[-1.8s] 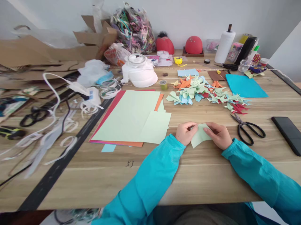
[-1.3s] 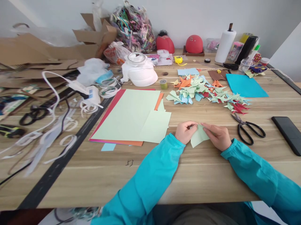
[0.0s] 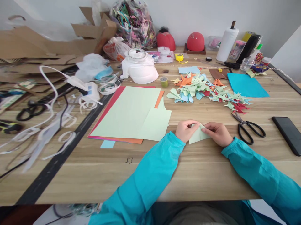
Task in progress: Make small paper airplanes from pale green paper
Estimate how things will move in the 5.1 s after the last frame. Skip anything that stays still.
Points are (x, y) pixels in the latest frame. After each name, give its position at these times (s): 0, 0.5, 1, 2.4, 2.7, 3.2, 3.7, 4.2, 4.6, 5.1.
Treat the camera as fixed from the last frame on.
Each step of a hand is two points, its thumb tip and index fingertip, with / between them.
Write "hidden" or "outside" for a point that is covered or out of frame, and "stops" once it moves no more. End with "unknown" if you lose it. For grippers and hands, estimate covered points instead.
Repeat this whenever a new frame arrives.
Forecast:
left hand: (200, 124)/(201, 125) (204, 126)/(203, 126) (203, 125)/(202, 126) (206, 133)/(203, 127) (206, 133)/(203, 126) (206, 136)/(205, 128) (206, 137)/(205, 128) (206, 137)/(205, 127) (206, 137)/(206, 126) (205, 129)/(203, 124)

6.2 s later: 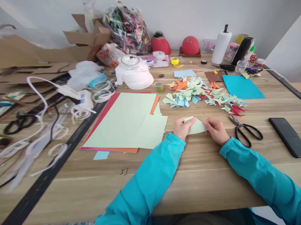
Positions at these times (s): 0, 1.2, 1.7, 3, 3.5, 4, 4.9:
small pale green folded paper: (196, 127) (197, 132) (196, 132) (198, 130) (201, 129) (201, 130) (204, 130)
left hand: (197, 118)/(195, 120) (203, 123)/(200, 128) (201, 121)/(199, 124) (203, 126)/(201, 123) (201, 122)/(201, 117) (199, 123)/(198, 119) (202, 126)/(204, 124)
right hand: (203, 122)/(206, 128) (198, 131)/(201, 135) (199, 128)/(204, 136) (202, 124)/(204, 129) (203, 123)/(204, 126) (202, 123)/(203, 126) (204, 122)/(204, 125)

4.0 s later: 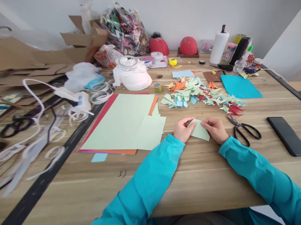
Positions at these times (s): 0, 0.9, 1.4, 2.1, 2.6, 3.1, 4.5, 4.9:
small pale green folded paper: (199, 130) (203, 130) (202, 130) (200, 132) (202, 132) (202, 133) (202, 136) (203, 135)
left hand: (197, 123)/(197, 119) (201, 126)/(203, 124) (202, 127)/(199, 125) (201, 124)/(200, 126) (203, 126)/(201, 127) (203, 125)/(201, 127) (204, 128)/(200, 131) (203, 128)/(201, 131)

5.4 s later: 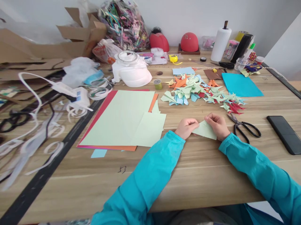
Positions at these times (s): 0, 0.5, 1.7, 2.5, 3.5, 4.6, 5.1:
small pale green folded paper: (205, 130) (206, 127) (202, 129) (205, 124) (204, 137) stops
left hand: (200, 125)/(199, 129) (193, 123)/(193, 127) (202, 127)/(197, 131) (191, 120)/(191, 125) (205, 131)/(204, 132) (204, 127)/(203, 130) (204, 128)/(202, 130)
right hand: (204, 118)/(207, 122) (207, 115)/(210, 119) (199, 125)/(203, 128) (207, 116)/(209, 121) (200, 128)/(210, 133) stops

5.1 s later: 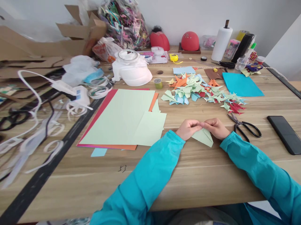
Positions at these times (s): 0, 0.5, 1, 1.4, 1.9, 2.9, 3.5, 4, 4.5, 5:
small pale green folded paper: (203, 136) (204, 140) (204, 139) (204, 139) (203, 139) (204, 141) (204, 140) (203, 130) (201, 138) (202, 139)
left hand: (205, 127)/(202, 130) (209, 135)/(201, 138) (209, 134)/(210, 134) (208, 132)/(208, 134) (204, 130)/(202, 136) (205, 132)/(204, 135) (203, 131)/(201, 135) (200, 123)/(201, 125) (204, 127)/(202, 132) (204, 130)/(201, 134)
right hand: (200, 126)/(210, 132) (199, 131)/(210, 134) (201, 127)/(209, 135) (200, 128)/(210, 135) (200, 130)/(210, 135) (200, 130)/(211, 134) (200, 131)/(212, 133) (204, 121)/(203, 129) (201, 131)/(202, 135) (201, 131)/(212, 133)

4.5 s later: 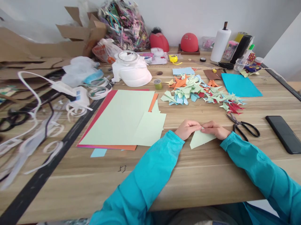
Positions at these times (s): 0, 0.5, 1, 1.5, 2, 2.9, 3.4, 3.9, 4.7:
small pale green folded paper: (201, 137) (202, 139) (200, 137) (199, 134) (200, 129) (206, 124) (206, 126) stops
left hand: (203, 127)/(201, 132) (203, 129)/(201, 134) (205, 128)/(202, 132) (203, 123)/(199, 129) (199, 117)/(200, 124) (203, 122)/(202, 117) (203, 124)/(201, 119) (204, 126)/(203, 121) (204, 125)/(203, 121)
right hand: (200, 131)/(201, 135) (200, 131)/(211, 133) (200, 131)/(208, 136) (202, 127)/(213, 131) (204, 119)/(206, 128) (205, 119)/(203, 118) (203, 120)/(203, 120) stops

